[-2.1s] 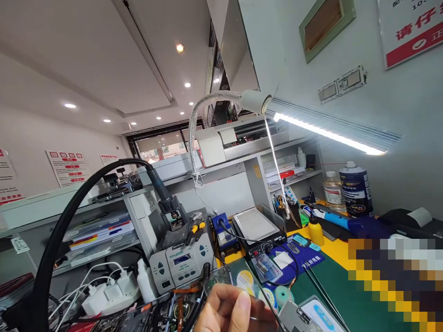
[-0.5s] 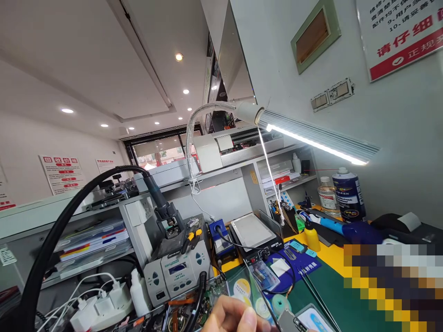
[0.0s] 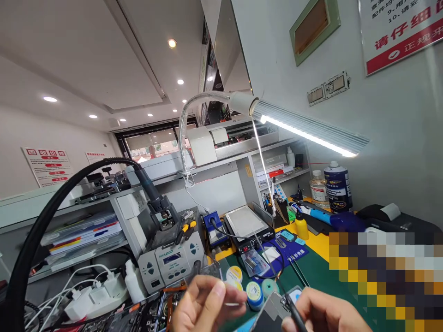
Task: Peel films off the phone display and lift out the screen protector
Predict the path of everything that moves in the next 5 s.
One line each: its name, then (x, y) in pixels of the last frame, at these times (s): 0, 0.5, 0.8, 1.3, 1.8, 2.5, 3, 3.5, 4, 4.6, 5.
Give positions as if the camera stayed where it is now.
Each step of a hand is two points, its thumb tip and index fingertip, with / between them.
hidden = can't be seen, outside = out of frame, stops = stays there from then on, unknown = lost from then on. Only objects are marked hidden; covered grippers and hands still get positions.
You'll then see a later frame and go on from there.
black-handled scissors: hidden (346, 271) (336, 275) (333, 268) (334, 277) (348, 279) hidden hidden hidden hidden hidden
phone display with flex cable: (270, 316) (270, 316) (270, 316) (270, 316) (270, 316) (270, 316) outside outside outside (253, 319) (252, 320)
thin clear film strip: hidden hidden hidden hidden hidden (271, 299) (287, 307) (287, 282) (288, 281) (293, 288) hidden

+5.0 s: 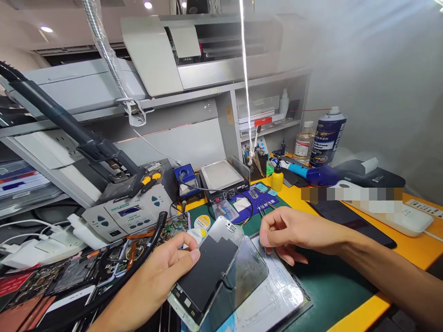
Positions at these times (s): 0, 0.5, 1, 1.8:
phone display with flex cable: (206, 272) (212, 267) (209, 251) (216, 278)
left hand: (201, 246)/(193, 261) (203, 242)/(203, 253) (202, 234)/(200, 247) (209, 250)/(207, 260)
right hand: (259, 244)/(268, 247) (263, 251)/(267, 250) (262, 262)/(268, 262) (249, 230)/(258, 236)

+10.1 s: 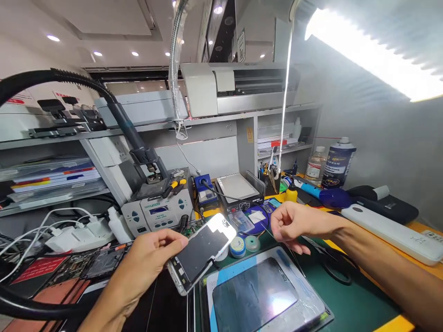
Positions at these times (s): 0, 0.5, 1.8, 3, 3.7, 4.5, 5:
phone display with flex cable: (201, 253) (170, 267) (165, 243) (197, 255) stops
thin clear film strip: hidden hidden (274, 241) hidden (273, 256) (270, 245) (270, 247)
left hand: (192, 239)/(189, 249) (165, 252)/(161, 260) (150, 235)/(150, 240) (252, 244)/(249, 262) (276, 243)/(275, 263) (267, 233)/(267, 246) (268, 237)/(263, 241)
right hand: (266, 236)/(276, 243) (290, 244)/(286, 245) (283, 254)/(290, 252) (291, 256)/(285, 259) (291, 261)/(282, 265) (282, 243)/(276, 251) (279, 241)/(274, 250)

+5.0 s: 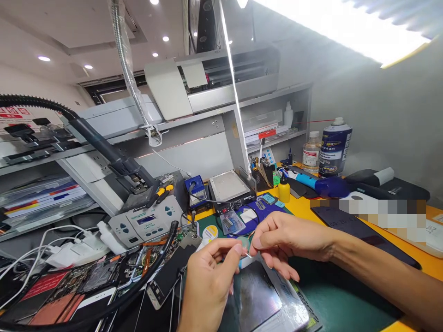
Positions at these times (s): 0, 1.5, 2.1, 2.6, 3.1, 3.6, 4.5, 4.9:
left hand: (245, 244)/(244, 247) (252, 264)/(249, 259) (244, 243)/(247, 258) (246, 244)/(250, 255) (245, 241)/(248, 255) (243, 242)/(245, 252) stops
right hand: (256, 249)/(253, 258) (256, 268)/(255, 254) (255, 257)/(251, 255) (249, 251)/(250, 254) (252, 252)/(248, 254) (252, 251)/(246, 254) (255, 246)/(247, 249) (259, 245)/(251, 248)

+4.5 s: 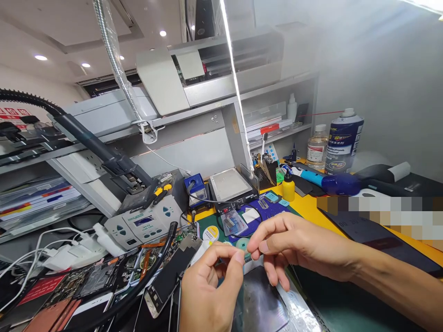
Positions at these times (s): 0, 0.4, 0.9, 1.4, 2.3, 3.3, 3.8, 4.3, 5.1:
tinted glass screen protector: (256, 305) (256, 305) (256, 305) (256, 305) (256, 305) (256, 305) (253, 306) (251, 309) (227, 284)
thin clear film strip: (246, 255) (249, 256) (253, 256) (252, 264) (254, 253) (278, 245) (304, 277) (316, 290) (347, 316)
left hand: (247, 250)/(246, 261) (248, 249)/(247, 261) (259, 259)/(260, 270) (257, 268)/(264, 276) (244, 256)/(255, 253) (248, 259)/(246, 257) (249, 309)/(249, 294) (273, 322)/(258, 275) (239, 264)/(232, 271)
right hand: (259, 254)/(250, 257) (264, 252)/(255, 255) (250, 246)/(246, 247) (252, 261)/(256, 266) (254, 243)/(256, 249) (279, 236)/(292, 251) (307, 275)/(318, 286) (324, 288)/(329, 299) (363, 314)/(359, 315)

